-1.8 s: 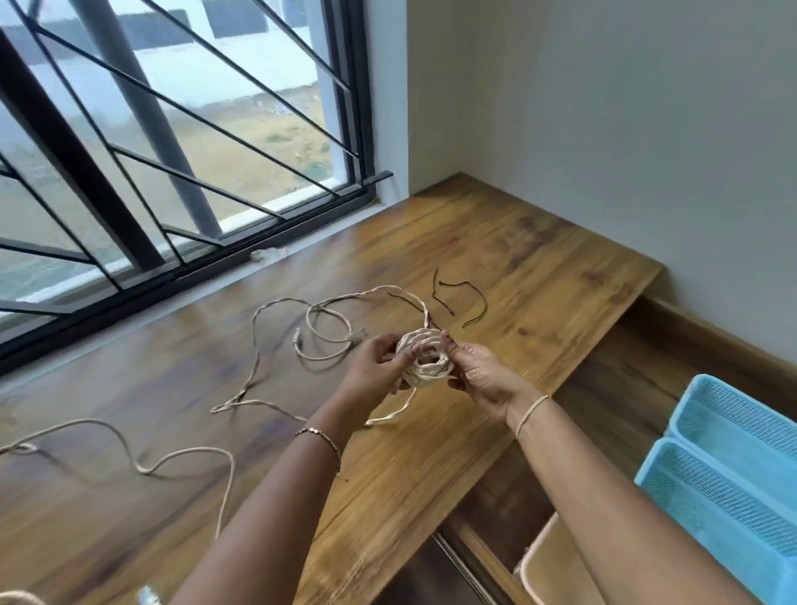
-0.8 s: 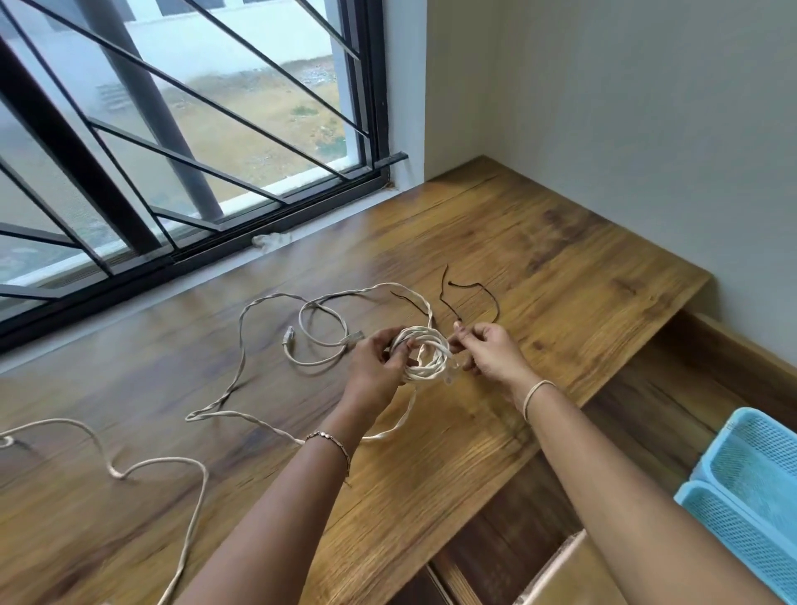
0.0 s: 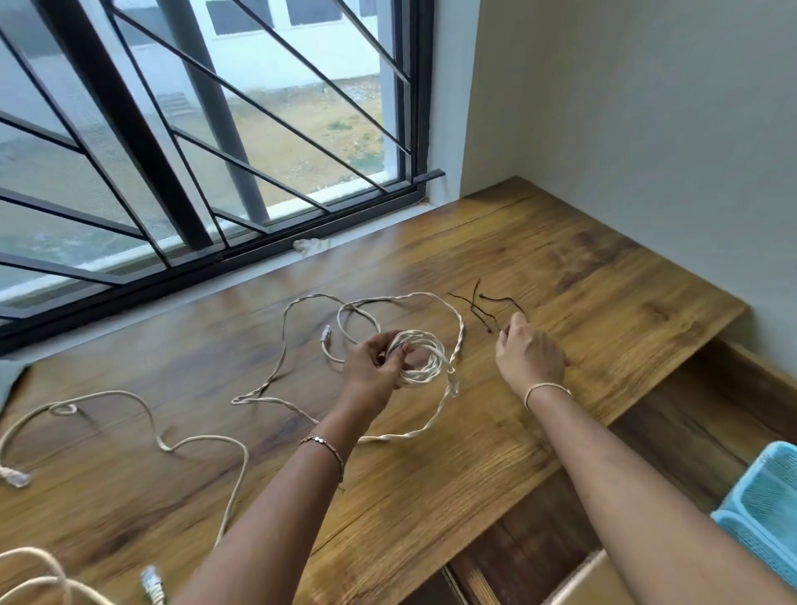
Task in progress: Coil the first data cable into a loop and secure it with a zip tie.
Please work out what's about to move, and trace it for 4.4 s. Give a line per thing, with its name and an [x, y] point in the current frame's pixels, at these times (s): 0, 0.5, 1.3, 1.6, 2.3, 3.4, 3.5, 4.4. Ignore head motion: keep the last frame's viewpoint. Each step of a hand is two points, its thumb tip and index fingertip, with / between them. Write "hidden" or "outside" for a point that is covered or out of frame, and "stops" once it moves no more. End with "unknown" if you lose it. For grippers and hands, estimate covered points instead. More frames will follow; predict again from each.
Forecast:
coiled white data cable: [418, 357] [381, 342] [196, 352] [154, 361] [158, 357] [128, 355] [132, 355] [99, 386]
black zip tie: [472, 304] [434, 299] hidden hidden [132, 352] [73, 319] [73, 320] [72, 346]
left hand: [405, 347]/[406, 335] [367, 335]/[365, 323] [200, 343]/[201, 327] [162, 346]/[145, 330] [135, 349]/[129, 329] [105, 330]/[97, 327] [104, 328]/[89, 323] [76, 353]/[54, 341]
right hand: [508, 330]/[513, 332] [469, 309]/[467, 302] [204, 359]/[220, 363] [166, 364]/[178, 366] [146, 371]/[150, 366] [130, 357]/[118, 350] [121, 351]/[108, 343] [66, 333]/[53, 326]

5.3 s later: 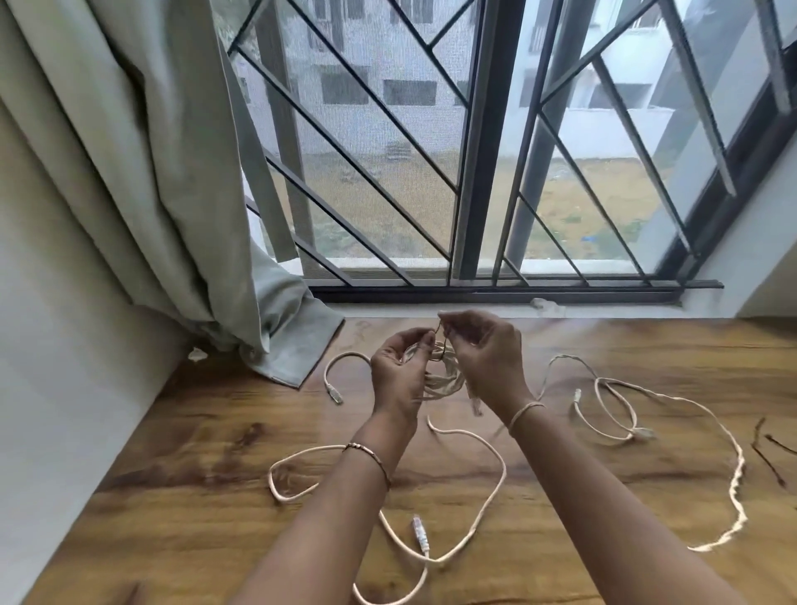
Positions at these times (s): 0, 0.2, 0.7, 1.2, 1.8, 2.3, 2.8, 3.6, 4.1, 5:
coiled white data cable: [441, 372] [438, 373] [428, 374] [429, 380] [431, 387] [432, 399] [430, 399] [425, 394] [433, 391] [437, 382]
black zip tie: [441, 338] [441, 340] [431, 346] [432, 352] [430, 361] [430, 370] [427, 349] [418, 337] [433, 325] [439, 330]
left hand: [433, 338]/[430, 332] [435, 339]/[432, 332] [422, 339]/[418, 329] [425, 343]/[420, 335] [427, 351]/[426, 343] [434, 355]/[430, 349] [428, 356]/[425, 349] [417, 351]/[415, 356] [427, 349]/[427, 353] [436, 367]/[438, 346]
right hand: [445, 330]/[438, 316] [446, 329]/[439, 317] [437, 338]/[429, 328] [436, 346]/[433, 334] [436, 350]/[434, 342] [437, 343]/[431, 342] [441, 320]/[437, 319] [418, 343]/[414, 347] [426, 329]/[432, 332] [429, 328]/[429, 332]

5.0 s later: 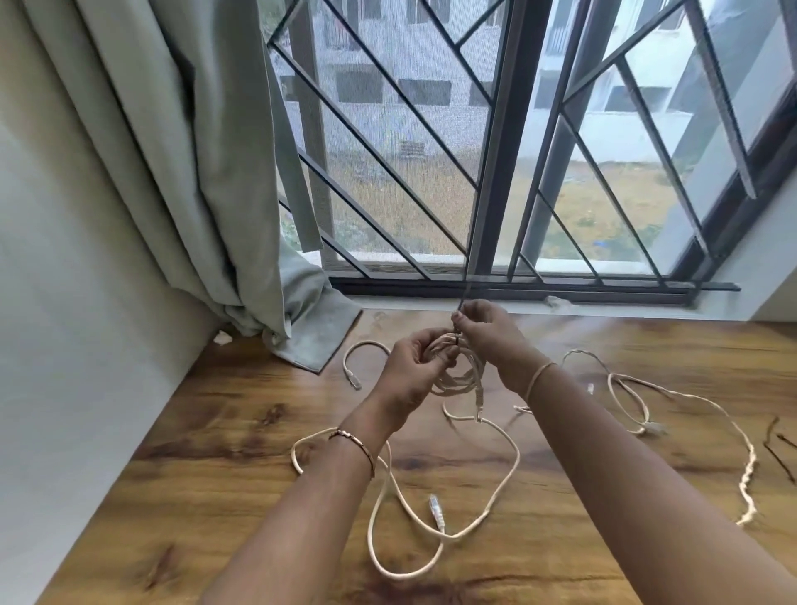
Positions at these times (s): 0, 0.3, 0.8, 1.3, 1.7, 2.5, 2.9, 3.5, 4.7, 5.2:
coiled white data cable: [457, 367] [454, 368] [438, 360] [443, 357] [440, 358] [443, 364] [443, 364] [443, 367] [457, 389] [518, 402]
black zip tie: [460, 318] [452, 338] [436, 333] [443, 333] [441, 352] [443, 353] [443, 346] [454, 339] [464, 364] [526, 378]
left hand: [457, 352]/[458, 333] [455, 357]/[451, 340] [439, 345]/[430, 331] [445, 345]/[436, 331] [441, 344]/[437, 329] [446, 348]/[445, 332] [444, 346]/[444, 332] [451, 351]/[446, 338] [463, 372]/[460, 363] [527, 386]/[516, 376]
right hand: [450, 316]/[450, 320] [451, 333]/[455, 319] [434, 338]/[432, 349] [447, 362]/[443, 357] [443, 367]/[442, 359] [452, 375]/[441, 352] [443, 373]/[440, 346] [453, 345]/[456, 337] [463, 354]/[469, 357] [523, 380]/[530, 377]

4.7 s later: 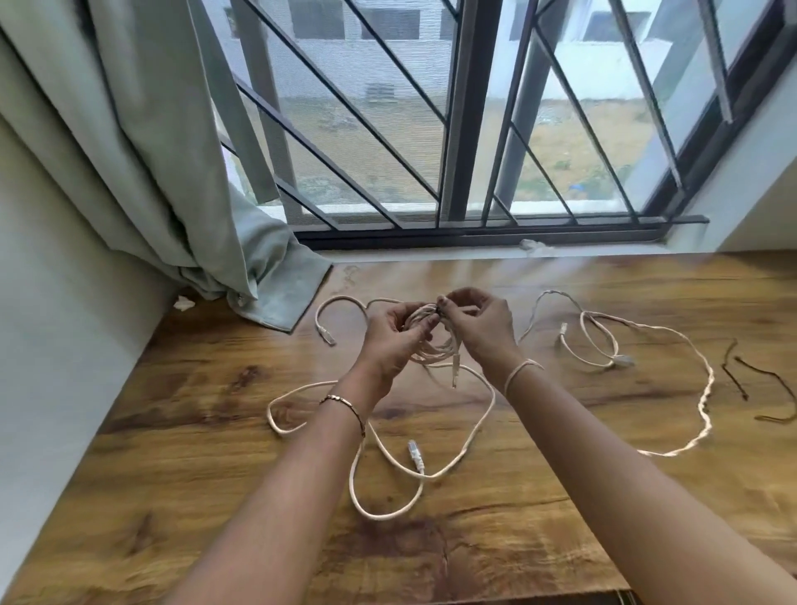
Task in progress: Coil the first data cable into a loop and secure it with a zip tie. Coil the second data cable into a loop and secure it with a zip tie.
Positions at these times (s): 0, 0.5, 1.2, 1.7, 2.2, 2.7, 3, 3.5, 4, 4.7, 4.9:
coiled white data cable: [432, 337] [493, 345] [650, 402] [783, 451] [774, 448] [766, 441] [757, 441] [757, 441] [757, 441] hidden hidden
black zip tie: [438, 311] [501, 321] [663, 383] [792, 436] [786, 435] [779, 427] hidden hidden hidden hidden hidden
smooth white data cable: [417, 430] [417, 430] [417, 430] [417, 430] [417, 430] [417, 430] [417, 430] [417, 430] [417, 430] [356, 456] [354, 469]
left hand: [437, 319]/[434, 310] [502, 329]/[491, 319] [658, 397]/[650, 386] [768, 443]/[761, 438] [765, 445]/[746, 424] [746, 430]/[734, 398] [742, 412]/[740, 383] [547, 334]/[550, 314] [373, 371]/[380, 354] [328, 388]/[328, 370] [327, 401]/[325, 384]
right hand: [437, 300]/[443, 304] [498, 323]/[504, 319] [671, 401]/[667, 382] outside outside/[788, 431] outside outside/[789, 408] [578, 347]/[563, 335] [384, 389]/[381, 384] [346, 414]/[358, 424] [346, 456]/[365, 448]

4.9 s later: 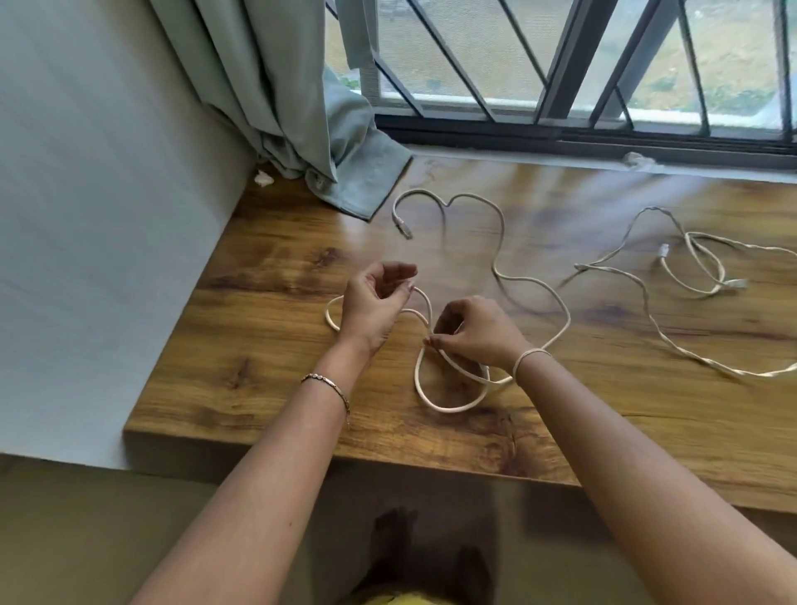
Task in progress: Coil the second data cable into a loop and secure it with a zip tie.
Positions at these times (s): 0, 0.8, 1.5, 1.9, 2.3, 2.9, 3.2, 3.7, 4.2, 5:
smooth white data cable: [438, 349] [434, 300] [469, 230] [453, 236] [434, 265] [443, 259] [437, 260] [415, 272] [430, 261] [410, 221]
left hand: [412, 285]/[411, 269] [403, 288]/[396, 281] [398, 271]/[413, 286] [347, 206]/[376, 221] [409, 169]/[435, 185] [432, 138]/[471, 174] [380, 128]/[429, 152] [358, 118]/[406, 159] [410, 137]/[455, 208] [382, 94]/[429, 119]
right hand: [424, 341]/[441, 337] [444, 300]/[444, 298] [471, 244]/[468, 235] [495, 281]/[490, 271] [426, 174]/[403, 161] [405, 171]/[402, 178] [408, 202]/[400, 210] [389, 261]/[405, 277] [410, 135]/[421, 152] [396, 201]/[403, 216]

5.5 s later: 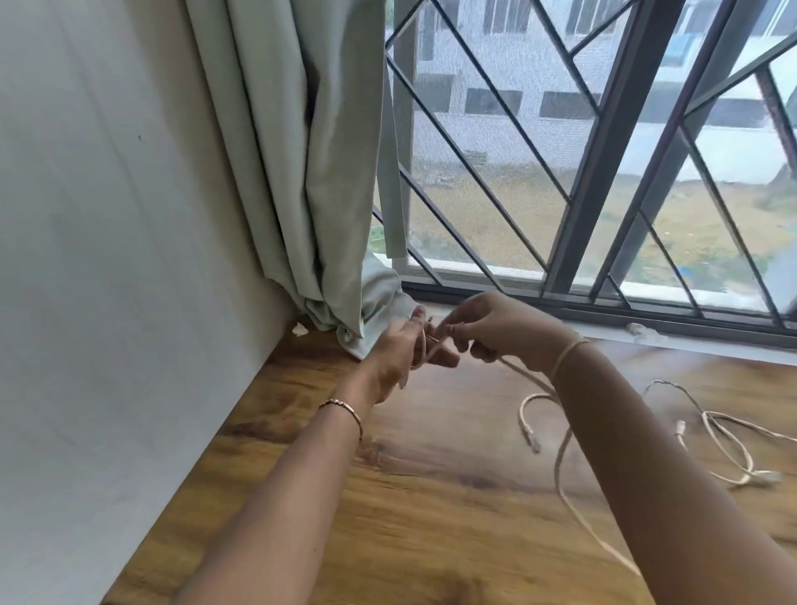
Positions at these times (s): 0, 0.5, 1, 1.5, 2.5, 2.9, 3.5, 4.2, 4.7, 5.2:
smooth white data cable: [430, 347] [422, 335] [402, 335] [405, 361] [405, 332] [406, 349] [420, 335] [401, 334] [424, 345] [429, 334]
left hand: [422, 305]/[444, 342] [409, 291]/[426, 332] [383, 278]/[424, 294] [412, 319]/[433, 347] [380, 279]/[429, 295] [400, 307]/[430, 341] [406, 284]/[450, 322] [381, 279]/[420, 303] [423, 294]/[454, 346] [411, 285]/[444, 321]
right hand: [448, 334]/[443, 339] [430, 305]/[432, 314] [409, 382]/[401, 397] [427, 353]/[422, 346] [418, 371]/[424, 388] [428, 344]/[434, 350] [440, 321]/[424, 325] [414, 348]/[423, 369] [429, 311]/[441, 312] [456, 336]/[445, 323]

